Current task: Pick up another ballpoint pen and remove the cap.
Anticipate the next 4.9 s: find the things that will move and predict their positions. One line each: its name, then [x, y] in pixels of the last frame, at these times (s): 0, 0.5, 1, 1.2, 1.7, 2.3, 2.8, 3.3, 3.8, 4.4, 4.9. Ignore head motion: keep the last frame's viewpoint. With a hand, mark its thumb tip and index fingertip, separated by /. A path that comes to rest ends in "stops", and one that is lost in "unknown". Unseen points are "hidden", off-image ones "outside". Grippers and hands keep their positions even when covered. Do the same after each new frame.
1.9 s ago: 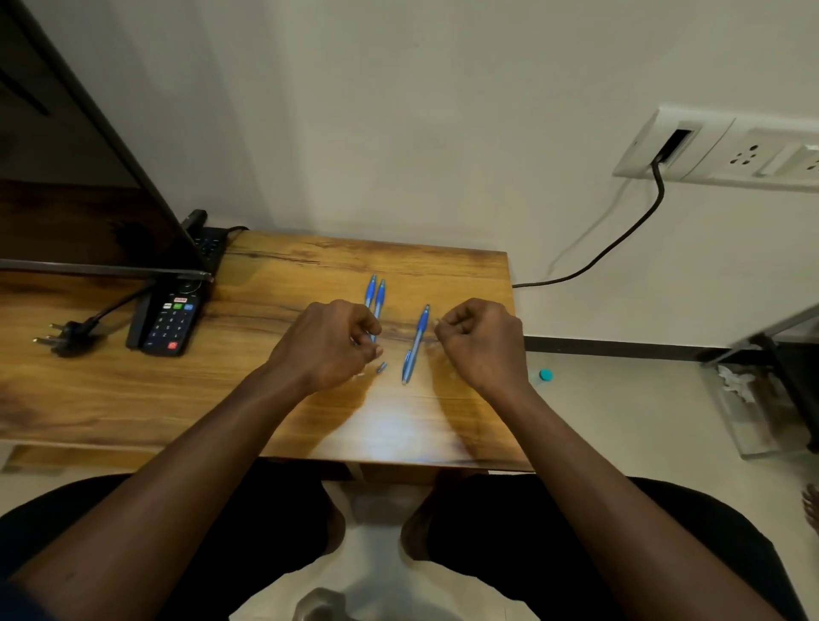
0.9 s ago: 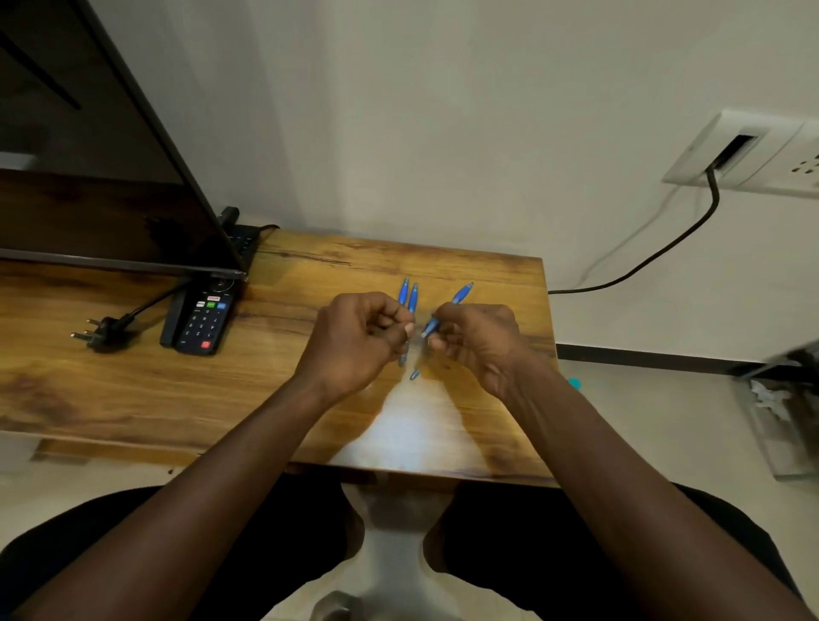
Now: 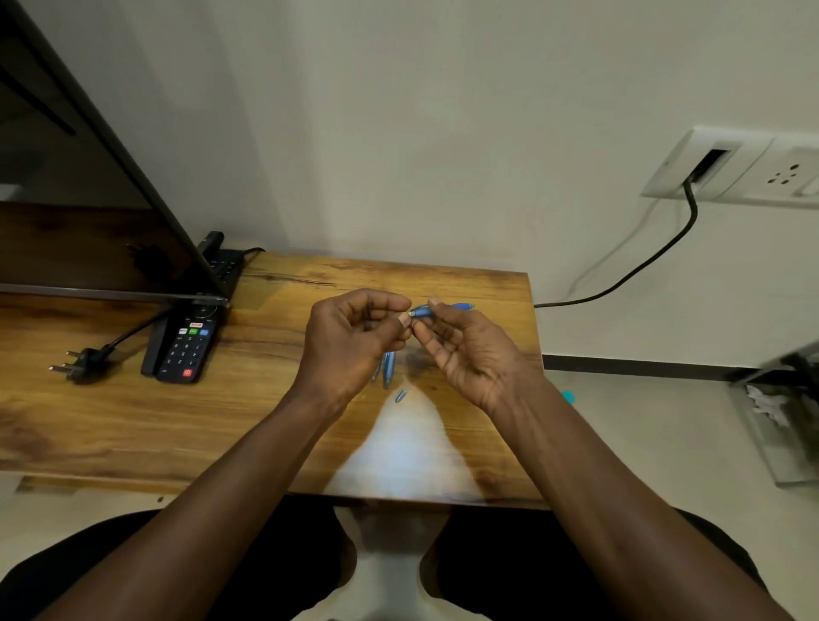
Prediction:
blue pen: [439, 310] [445, 302] [443, 305] [444, 309] [468, 318] [481, 317] [465, 312] [459, 315] [455, 320] [449, 324] [423, 304]
small translucent pen cap: [401, 396] [401, 396] [401, 396] [401, 396] [401, 396] [407, 363] [413, 332] [410, 332] [406, 334] hidden hidden
left hand: [402, 319]/[404, 306] [395, 320]/[395, 301] [398, 325]/[396, 309] [399, 325]/[399, 307] [406, 379]/[399, 366] [414, 372]/[412, 371] [409, 337]/[412, 322] [407, 338]/[414, 320] [409, 339]/[411, 321] [409, 349]/[404, 334] [397, 346]/[387, 346]
right hand: [424, 307]/[425, 310] [422, 301]/[425, 305] [423, 306]/[422, 309] [422, 309]/[420, 313] [448, 316]/[446, 318] [458, 318]/[455, 316] [442, 314]/[447, 311] [438, 315]/[443, 311] [433, 318]/[430, 318] [420, 326]/[427, 328] [388, 330]/[409, 324]

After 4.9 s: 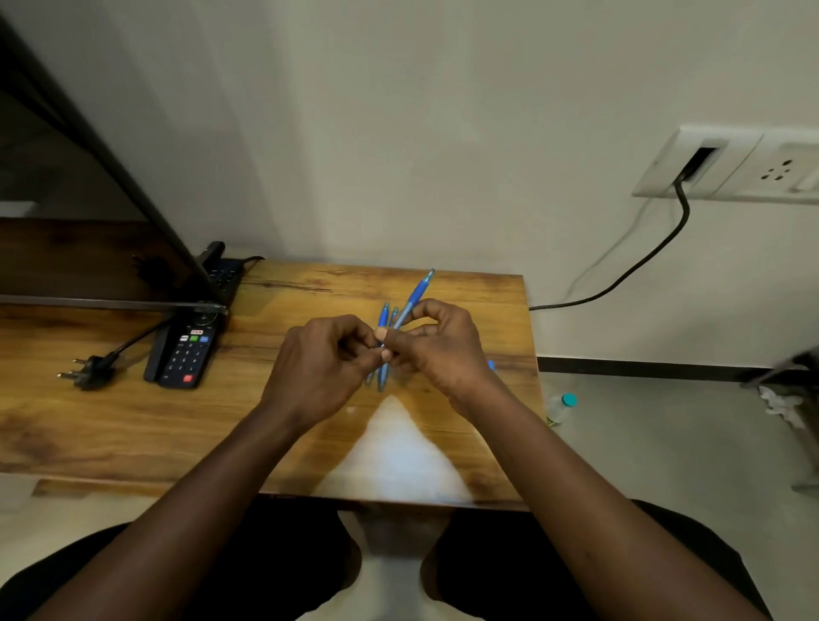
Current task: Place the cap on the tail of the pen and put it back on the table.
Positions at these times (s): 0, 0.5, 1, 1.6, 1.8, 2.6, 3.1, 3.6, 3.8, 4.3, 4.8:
blue pen: [409, 307] [301, 326] [288, 337] stops
blue pen: [384, 371] [384, 371] [384, 371] [384, 371] [384, 371] [359, 351] [377, 331] [426, 295] [444, 301] [461, 315] [449, 323]
small translucent pen cap: hidden hidden hidden hidden hidden hidden [382, 361] [385, 373] [386, 378] [389, 390] [375, 404]
left hand: [387, 350]/[378, 350] [295, 363]/[280, 366] [291, 365]/[275, 369] [311, 356]/[280, 336] [346, 352]/[324, 330] [371, 393]/[357, 350] [375, 372]/[356, 347] [408, 328]/[402, 333] [410, 326]/[411, 332] [388, 388]/[395, 375] [376, 407]/[373, 401]
right hand: [378, 333]/[400, 327] [347, 379]/[368, 345] [355, 378]/[372, 353] [380, 373]/[385, 349] [400, 366]/[403, 346] [369, 369]/[392, 340] [387, 348]/[389, 345] [411, 309]/[416, 307] [423, 309]/[425, 309] [438, 320]/[438, 317] [427, 329]/[425, 327]

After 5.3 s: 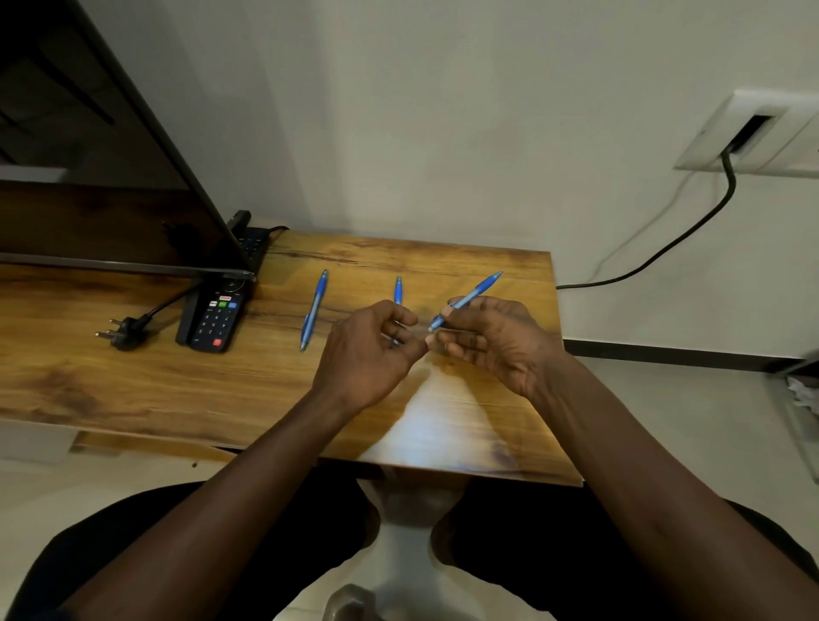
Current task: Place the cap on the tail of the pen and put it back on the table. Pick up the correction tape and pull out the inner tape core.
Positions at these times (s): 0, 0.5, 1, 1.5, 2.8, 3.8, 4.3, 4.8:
blue pen: [465, 301] [465, 308] [479, 328] [470, 339] [465, 366] stops
slim teal plastic case: hidden hidden hidden [526, 368] [504, 350] [539, 349] [544, 336] [519, 329]
small blue square cap: [514, 340] [514, 340] [514, 340] [514, 340] [483, 325] [487, 366] stops
left hand: [432, 334]/[414, 318] [425, 340]/[427, 325] [461, 361]/[451, 366] [468, 368]/[455, 375] [480, 321]/[477, 317] [487, 360]/[490, 351] [488, 344]/[488, 336] [482, 331]/[489, 331]
right hand: [441, 313]/[445, 309] [457, 305]/[447, 310] [475, 314]/[468, 323] [520, 352]/[529, 351] [484, 334]/[488, 329] [521, 337]/[526, 331] [526, 335]/[525, 326] [513, 330]/[513, 309]

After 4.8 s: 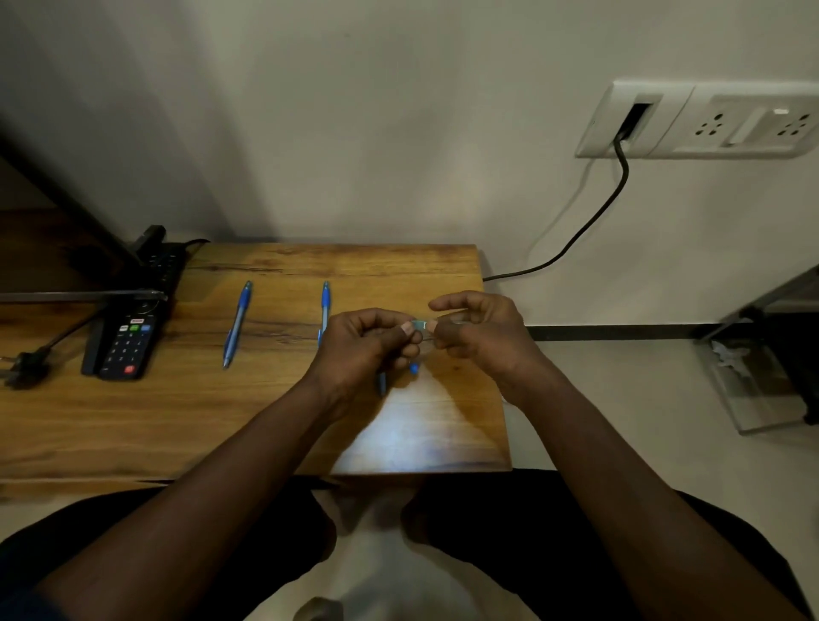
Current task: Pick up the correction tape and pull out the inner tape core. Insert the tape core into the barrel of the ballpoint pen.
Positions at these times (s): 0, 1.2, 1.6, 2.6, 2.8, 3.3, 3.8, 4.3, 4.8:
blue pen: [383, 380] [383, 380] [383, 380] [383, 380] [383, 380] [383, 380] [383, 380] [352, 365] [293, 304]
slim teal plastic case: [426, 327] [414, 285] [406, 290] [436, 304] [439, 343] [440, 361] [436, 362] [435, 370] [434, 378]
left hand: [403, 330]/[411, 329] [393, 316]/[401, 308] [373, 297]/[385, 305] [353, 293]/[361, 301] [358, 304]/[368, 312] [352, 315]/[360, 321] [323, 321]/[331, 327] [294, 330]/[303, 334] [258, 269]/[270, 277]
right hand: [432, 326]/[431, 306] [419, 275]/[413, 284] [414, 284]/[407, 288] [439, 295]/[430, 297] [437, 329]/[447, 320] [432, 352]/[448, 325] [435, 321]/[447, 308] [379, 357]/[390, 329] [367, 272]/[366, 266]

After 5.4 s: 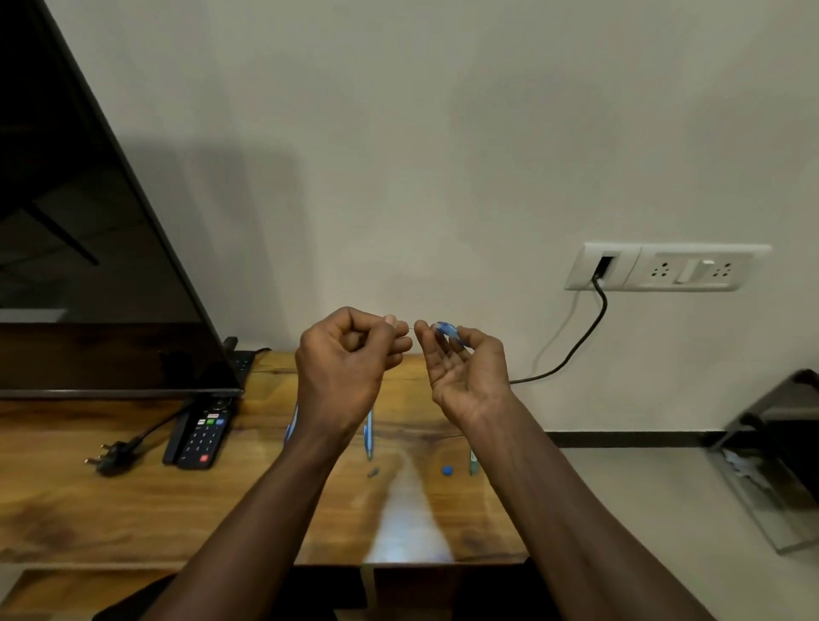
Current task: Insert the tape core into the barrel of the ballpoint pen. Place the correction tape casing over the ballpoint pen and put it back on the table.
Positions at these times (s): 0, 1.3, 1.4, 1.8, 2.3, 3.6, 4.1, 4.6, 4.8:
blue pen: [447, 332] [460, 327] [462, 327] [459, 327] [442, 330] [407, 376] [425, 404] [417, 432] [417, 442]
left hand: [387, 317]/[393, 329] [388, 317]/[390, 328] [388, 318]/[390, 328] [397, 324]/[397, 329] [390, 318]/[394, 319] [399, 363]/[397, 363] [412, 428]/[408, 422] [421, 454]/[412, 452] [418, 460]/[410, 458]
right hand: [448, 329]/[436, 327] [456, 319]/[435, 325] [457, 317]/[437, 324] [452, 317]/[429, 321] [430, 322]/[424, 327] [397, 384]/[388, 363] [420, 404]/[411, 386] [409, 426]/[414, 418] [419, 418]/[424, 420]

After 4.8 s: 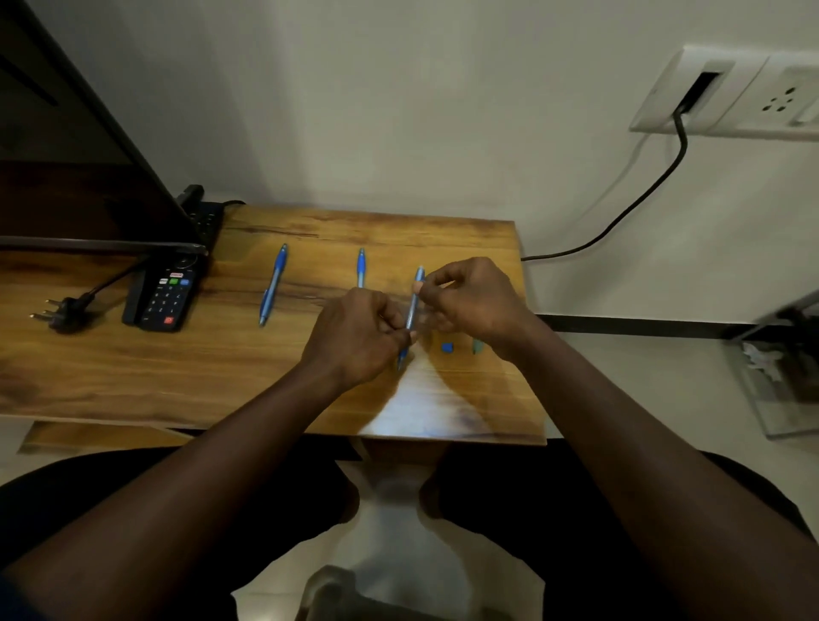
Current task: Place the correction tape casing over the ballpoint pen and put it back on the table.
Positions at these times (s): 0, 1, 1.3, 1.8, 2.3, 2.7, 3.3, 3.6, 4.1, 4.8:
blue pen: [412, 314] [391, 307] stops
slim teal plastic case: [476, 346] [482, 335] [485, 335] [471, 330] [456, 300] [454, 287] stops
small blue square cap: [448, 347] [455, 349] [452, 351] [446, 327] [438, 301] [434, 292] [430, 293] [432, 304] [426, 298] hidden
left hand: [413, 334]/[403, 331] [450, 349]/[454, 341] [450, 353]/[450, 346] [433, 338]/[438, 332] [432, 312]/[434, 299] [428, 302]/[431, 288] [423, 303]/[424, 287] [426, 315]/[428, 299] [420, 312]/[420, 300] [430, 308]/[423, 295]
right hand: [417, 286]/[423, 290] [471, 321]/[483, 305] [469, 323]/[482, 308] [471, 314]/[473, 312] [463, 309]/[458, 295] [460, 294]/[461, 282] [455, 286]/[459, 270] [452, 291]/[454, 266] [449, 280]/[449, 256] [451, 286]/[448, 265]

